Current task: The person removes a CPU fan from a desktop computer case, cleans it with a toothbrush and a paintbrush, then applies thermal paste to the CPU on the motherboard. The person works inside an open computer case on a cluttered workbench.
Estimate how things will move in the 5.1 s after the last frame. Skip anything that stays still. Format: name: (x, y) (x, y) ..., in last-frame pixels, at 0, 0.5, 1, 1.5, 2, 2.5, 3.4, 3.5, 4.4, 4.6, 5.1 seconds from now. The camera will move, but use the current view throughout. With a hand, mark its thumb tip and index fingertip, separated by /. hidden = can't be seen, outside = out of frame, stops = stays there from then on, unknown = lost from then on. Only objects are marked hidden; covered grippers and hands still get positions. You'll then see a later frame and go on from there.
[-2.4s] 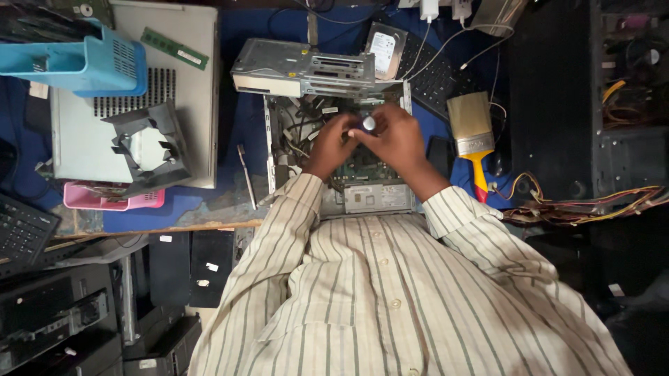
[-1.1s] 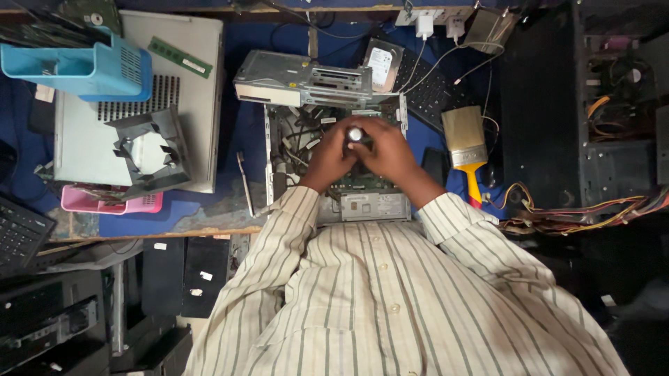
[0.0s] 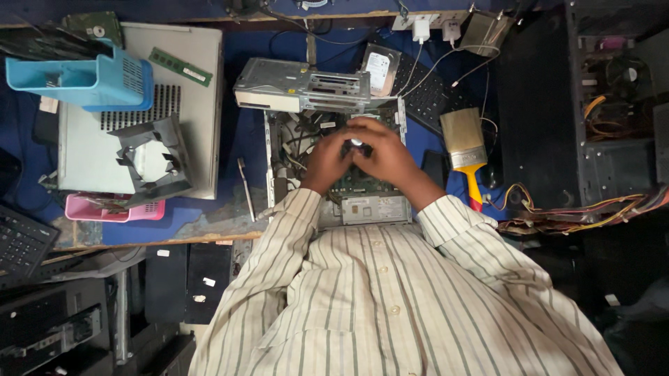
dark-handled screwdriver with silver cap: (356, 145) (360, 141) (358, 139) (361, 138) (363, 137) (358, 139) (376, 138) (373, 139) (365, 135) stops
left hand: (352, 150)/(353, 133) (359, 150)/(355, 130) (356, 149)/(350, 130) (355, 148)/(354, 113) (358, 148)/(359, 129) (359, 148)/(357, 128) (371, 149)/(367, 128) (368, 146)/(365, 131) (364, 147)/(357, 132) (366, 144)/(358, 124) (361, 146)/(351, 127)
right hand: (353, 153)/(345, 133) (357, 147)/(355, 128) (355, 150)/(368, 132) (359, 149)/(358, 125) (353, 146)/(365, 130) (367, 149)/(355, 121) (381, 149)/(374, 126) (375, 153)/(374, 129) (360, 146)/(366, 125) (364, 142)/(364, 121) (367, 146)/(360, 119)

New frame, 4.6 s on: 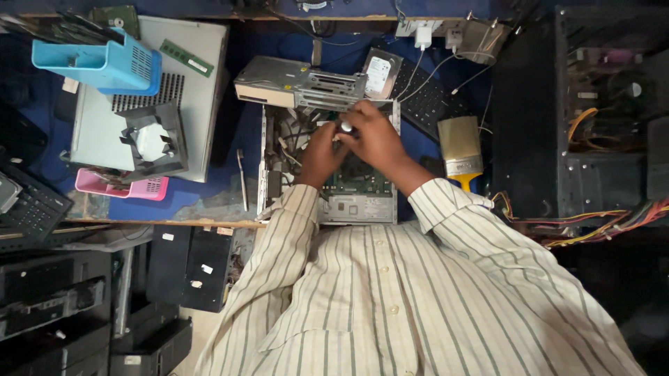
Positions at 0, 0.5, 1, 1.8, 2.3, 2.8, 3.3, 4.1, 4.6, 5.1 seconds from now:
dark-handled screwdriver with silver cap: (345, 129) (342, 132) (340, 133) (348, 127) (340, 134) (337, 131) (341, 135) (339, 134) (342, 138) (341, 144)
right hand: (342, 139)/(342, 119) (343, 144)/(336, 116) (337, 144)/(335, 121) (343, 139)/(343, 114) (335, 145)/(341, 122) (342, 140)/(332, 115) (332, 146)/(344, 118) (335, 146)/(337, 124) (332, 148)/(342, 126) (340, 158)/(332, 131)

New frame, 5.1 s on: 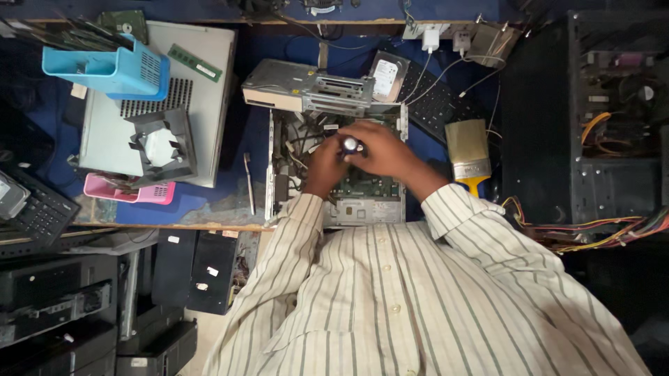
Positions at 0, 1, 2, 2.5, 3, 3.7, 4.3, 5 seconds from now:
dark-handled screwdriver with silver cap: (350, 146) (342, 156) (342, 168) (340, 168) (343, 161) (338, 169) (348, 165) (340, 160)
left hand: (353, 154)/(348, 138) (346, 171)/(343, 150) (342, 173)/(334, 165) (344, 184)/(343, 163) (338, 174)/(337, 155) (338, 179)/(341, 156) (346, 174)/(341, 158) (342, 172)/(338, 159)
right hand: (350, 160)/(342, 134) (337, 171)/(337, 148) (335, 182)/(337, 160) (334, 179)/(334, 158) (336, 174)/(339, 146) (354, 171)/(334, 153) (330, 170)/(349, 156) (326, 174)/(344, 156)

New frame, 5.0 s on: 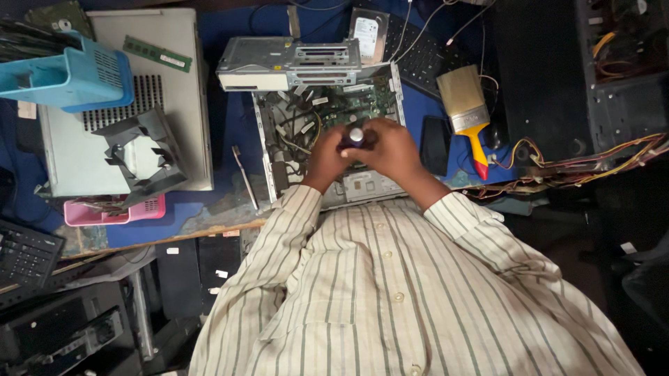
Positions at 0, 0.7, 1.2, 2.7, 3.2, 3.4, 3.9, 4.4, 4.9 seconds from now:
dark-handled screwdriver with silver cap: (356, 137) (360, 138) (369, 133) (369, 142) (371, 135) (364, 143) (361, 142) (367, 143) (359, 144)
left hand: (358, 149)/(352, 136) (359, 151)/(352, 134) (359, 151)/(361, 128) (358, 152)/(358, 130) (359, 155)/(358, 133) (360, 154)/(365, 127) (358, 156)/(361, 130) (361, 153)/(363, 133) (358, 155)/(354, 136)
right hand: (346, 155)/(362, 133) (353, 151)/(360, 131) (367, 146)/(362, 117) (365, 154)/(363, 123) (356, 149)/(370, 114) (355, 157)/(353, 112) (360, 156)/(356, 130) (355, 154)/(365, 128) (355, 158)/(362, 134)

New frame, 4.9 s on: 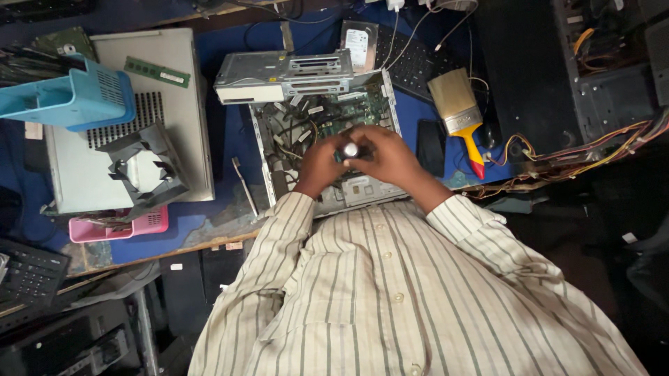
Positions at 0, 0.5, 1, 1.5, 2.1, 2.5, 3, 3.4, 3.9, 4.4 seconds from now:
dark-handled screwdriver with silver cap: (351, 151) (352, 146) (353, 143) (350, 146) (359, 144) (357, 152) (359, 147) (366, 153) (355, 159) (356, 152)
left hand: (352, 162)/(347, 144) (353, 160)/(350, 141) (353, 159)/(349, 134) (352, 159)/(346, 139) (357, 157)/(353, 135) (353, 158)/(349, 144) (366, 161)/(358, 136) (359, 161)/(352, 145) stops
right hand: (348, 164)/(353, 141) (353, 159)/(346, 127) (352, 154)/(347, 129) (352, 157)/(346, 130) (355, 152)/(360, 125) (358, 164)/(357, 133) (363, 157)/(356, 132) (359, 164)/(356, 144) (352, 170)/(354, 149) (367, 163)/(349, 135)

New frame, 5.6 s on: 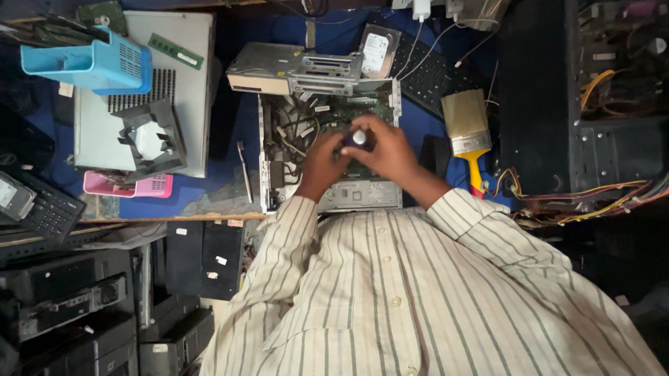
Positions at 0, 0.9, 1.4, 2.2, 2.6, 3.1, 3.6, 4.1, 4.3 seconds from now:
dark-handled screwdriver with silver cap: (358, 139) (384, 114) (384, 117) (382, 116) (382, 120) (376, 125) (384, 119) (386, 114) (391, 115)
left hand: (350, 152)/(347, 133) (380, 131)/(380, 113) (380, 130)/(380, 114) (378, 132)/(378, 116) (381, 133)/(376, 120) (377, 135)/(378, 112) (377, 131)/(381, 110) (381, 127)/(382, 108) (379, 132)/(384, 112)
right hand: (346, 152)/(355, 126) (377, 124)/(386, 103) (378, 127)/(386, 105) (378, 129)/(385, 108) (381, 132)/(388, 110) (372, 133)/(377, 112) (381, 130)/(385, 102) (373, 123)/(395, 121) (378, 122)/(397, 121)

